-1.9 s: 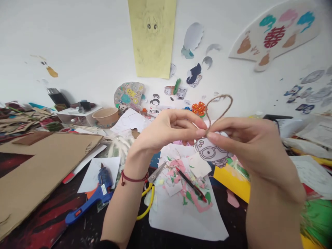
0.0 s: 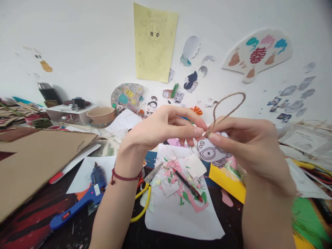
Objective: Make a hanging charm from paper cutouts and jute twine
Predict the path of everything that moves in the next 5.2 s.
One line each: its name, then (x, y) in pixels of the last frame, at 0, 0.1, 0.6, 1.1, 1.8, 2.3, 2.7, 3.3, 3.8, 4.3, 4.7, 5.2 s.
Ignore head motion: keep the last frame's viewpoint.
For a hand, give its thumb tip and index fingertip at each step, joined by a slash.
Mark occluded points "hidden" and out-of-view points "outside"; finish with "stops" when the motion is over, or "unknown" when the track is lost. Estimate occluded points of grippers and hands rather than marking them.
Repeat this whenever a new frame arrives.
cartoon paper cutout charm with jute twine loop: (212, 150) (211, 150) (213, 154) (215, 156) (216, 157) (215, 158) (203, 141) (176, 135) (169, 136) (172, 137) (182, 135) (185, 137)
left hand: (209, 136)/(206, 132) (211, 137)/(206, 133) (215, 142)/(206, 136) (215, 143)/(208, 138) (214, 145)/(209, 140) (210, 145)/(207, 141) (206, 113)/(200, 115) (182, 95)/(183, 109) (180, 98)/(176, 114) (189, 107)/(182, 113) (191, 120)/(188, 125) (200, 123)/(193, 127)
right hand: (209, 137)/(208, 136) (208, 138)/(209, 138) (208, 143)/(208, 140) (208, 148)/(211, 144) (208, 149)/(212, 144) (206, 149)/(210, 148) (201, 131)/(202, 128) (178, 136)/(179, 126) (174, 140)/(174, 132) (172, 131)/(172, 130) (181, 129)/(180, 126) (185, 132)/(184, 128)

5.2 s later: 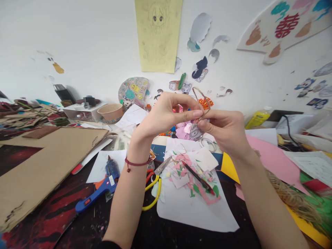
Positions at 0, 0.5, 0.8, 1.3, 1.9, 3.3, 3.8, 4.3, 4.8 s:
cartoon paper cutout charm with jute twine loop: (195, 129) (197, 126) (188, 128) (179, 135) (182, 139) (183, 139) (190, 138) (196, 134) (195, 135)
left hand: (213, 112)/(204, 118) (208, 102)/(206, 104) (202, 96)/(199, 105) (188, 107)/(188, 115) (199, 110)/(194, 119) (198, 108)/(194, 119) (200, 121)/(197, 118) (200, 117)/(200, 122) (202, 121)/(203, 124)
right hand: (196, 124)/(194, 120) (196, 121)/(196, 119) (187, 127)/(187, 124) (193, 127)/(188, 119) (196, 127)/(192, 117) (193, 122)/(191, 119) (200, 117)/(198, 119) (210, 110)/(208, 111) (210, 110)/(209, 119)

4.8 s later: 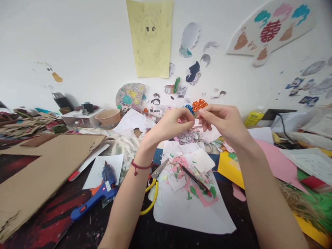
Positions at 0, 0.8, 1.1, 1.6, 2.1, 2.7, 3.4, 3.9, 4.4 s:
cartoon paper cutout charm with jute twine loop: (187, 137) (182, 126) (180, 128) (205, 147) (213, 158) (222, 177) (222, 171) (221, 169) (220, 171)
left hand: (193, 123)/(194, 126) (196, 110)/(192, 113) (194, 117)/(192, 117) (183, 108)/(184, 113) (149, 92)/(155, 112) (139, 91)/(151, 116) (164, 111)/(163, 121) (168, 114)/(164, 126) (166, 116)/(162, 128)
right hand: (199, 112)/(199, 120) (204, 115)/(202, 115) (206, 110)/(207, 112) (217, 136)/(219, 139) (228, 144)/(230, 152) (232, 157)/(224, 154) unknown

